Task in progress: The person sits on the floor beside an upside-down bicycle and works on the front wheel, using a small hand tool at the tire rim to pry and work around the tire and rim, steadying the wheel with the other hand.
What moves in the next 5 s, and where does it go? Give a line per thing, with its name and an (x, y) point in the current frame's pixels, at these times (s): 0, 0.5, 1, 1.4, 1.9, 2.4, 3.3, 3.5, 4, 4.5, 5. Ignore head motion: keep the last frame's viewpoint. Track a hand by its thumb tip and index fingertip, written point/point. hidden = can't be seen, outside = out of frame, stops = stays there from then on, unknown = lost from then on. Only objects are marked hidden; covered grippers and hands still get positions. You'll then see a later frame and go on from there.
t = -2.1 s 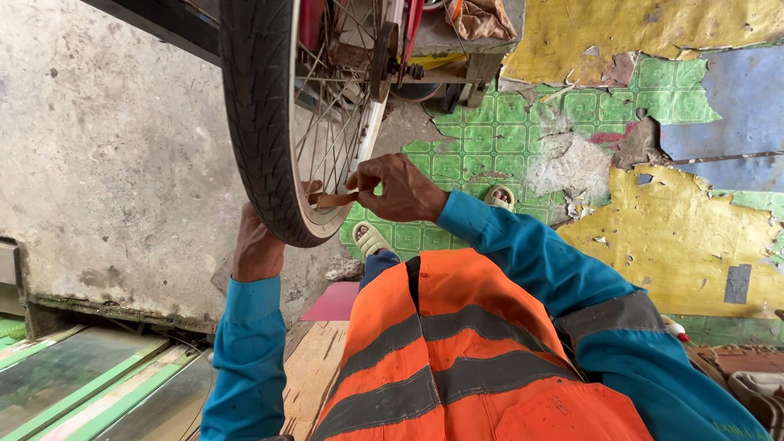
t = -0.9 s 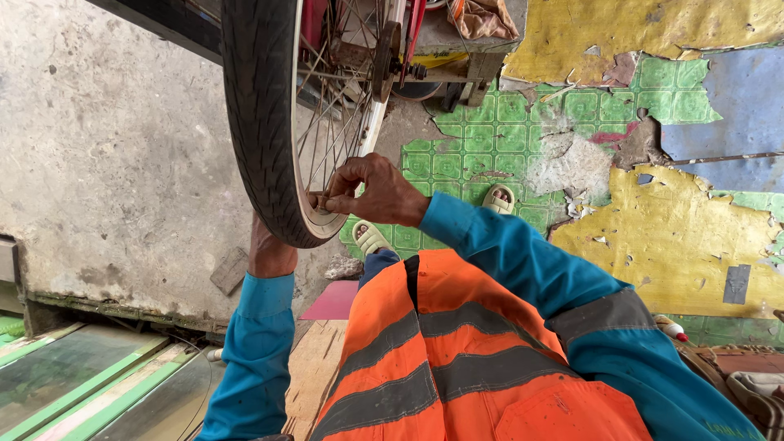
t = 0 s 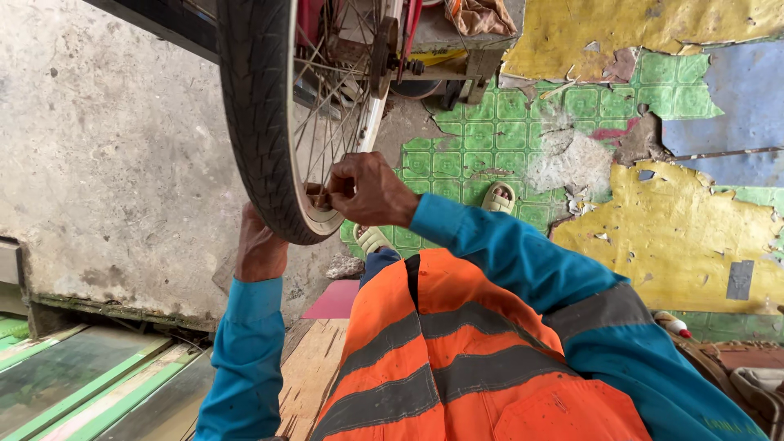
small rusty spoke wrench: (322, 200) (321, 199) (320, 200) (318, 185) (329, 198) stops
left hand: (302, 209)/(308, 195) (301, 207)/(311, 196) (298, 205)/(307, 191) (295, 209)/(303, 192) (297, 207)/(298, 184) (303, 212)/(301, 188) (308, 213)/(310, 193) (304, 211)/(303, 188) (309, 212)/(304, 184) (303, 208)/(297, 179) (295, 203)/(293, 175)
right hand: (335, 197)/(341, 196) (334, 198)/(338, 196) (330, 202)/(337, 200) (343, 190)/(347, 188) (359, 200)/(369, 202) (345, 202)/(351, 203) (342, 200)/(348, 197) (343, 198)/(348, 195) (339, 194)/(347, 196) (340, 195)/(345, 196) (343, 198)/(347, 199)

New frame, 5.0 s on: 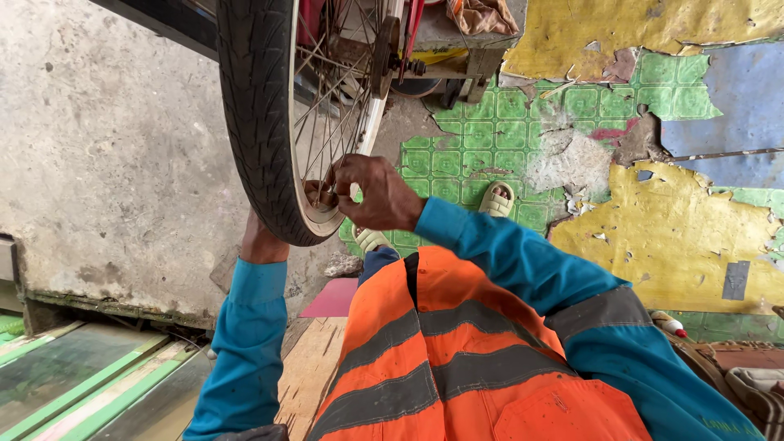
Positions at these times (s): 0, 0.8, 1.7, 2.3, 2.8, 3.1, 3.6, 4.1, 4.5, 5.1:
small rusty spoke wrench: (328, 197) (329, 199) (346, 197) (328, 202) (321, 203) stops
left hand: (294, 202)/(292, 173) (291, 211)/(289, 187) (309, 211)/(308, 187) (302, 217)/(295, 189) (295, 214)/(298, 192) (304, 212)/(307, 192) (297, 213)/(300, 193) (292, 215)/(298, 195) (312, 227)/(312, 206) (293, 217)/(288, 192)
right hand: (343, 197)/(347, 198) (348, 194)/(350, 195) (365, 205)/(371, 203) (350, 204)/(353, 200) (330, 207)/(333, 199) (328, 211)/(328, 201) (327, 208)/(328, 199) (324, 207)/(327, 198) (331, 199)/(332, 197) (333, 202)/(337, 200)

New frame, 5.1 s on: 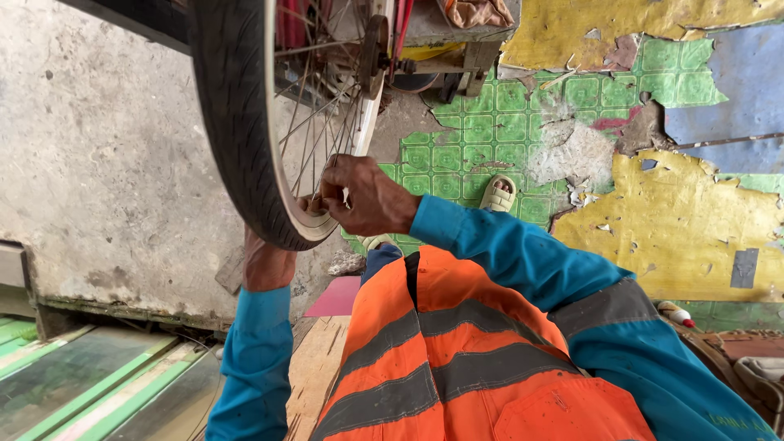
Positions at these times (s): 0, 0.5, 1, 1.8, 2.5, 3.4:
small rusty spoke wrench: (317, 205) (317, 207) (315, 206) (316, 204) (338, 196) (317, 205)
right hand: (331, 203)/(335, 201) (331, 207)/(336, 202) (328, 209)/(334, 206) (326, 206)/(331, 201) (369, 198)/(368, 195) (330, 207)/(332, 204)

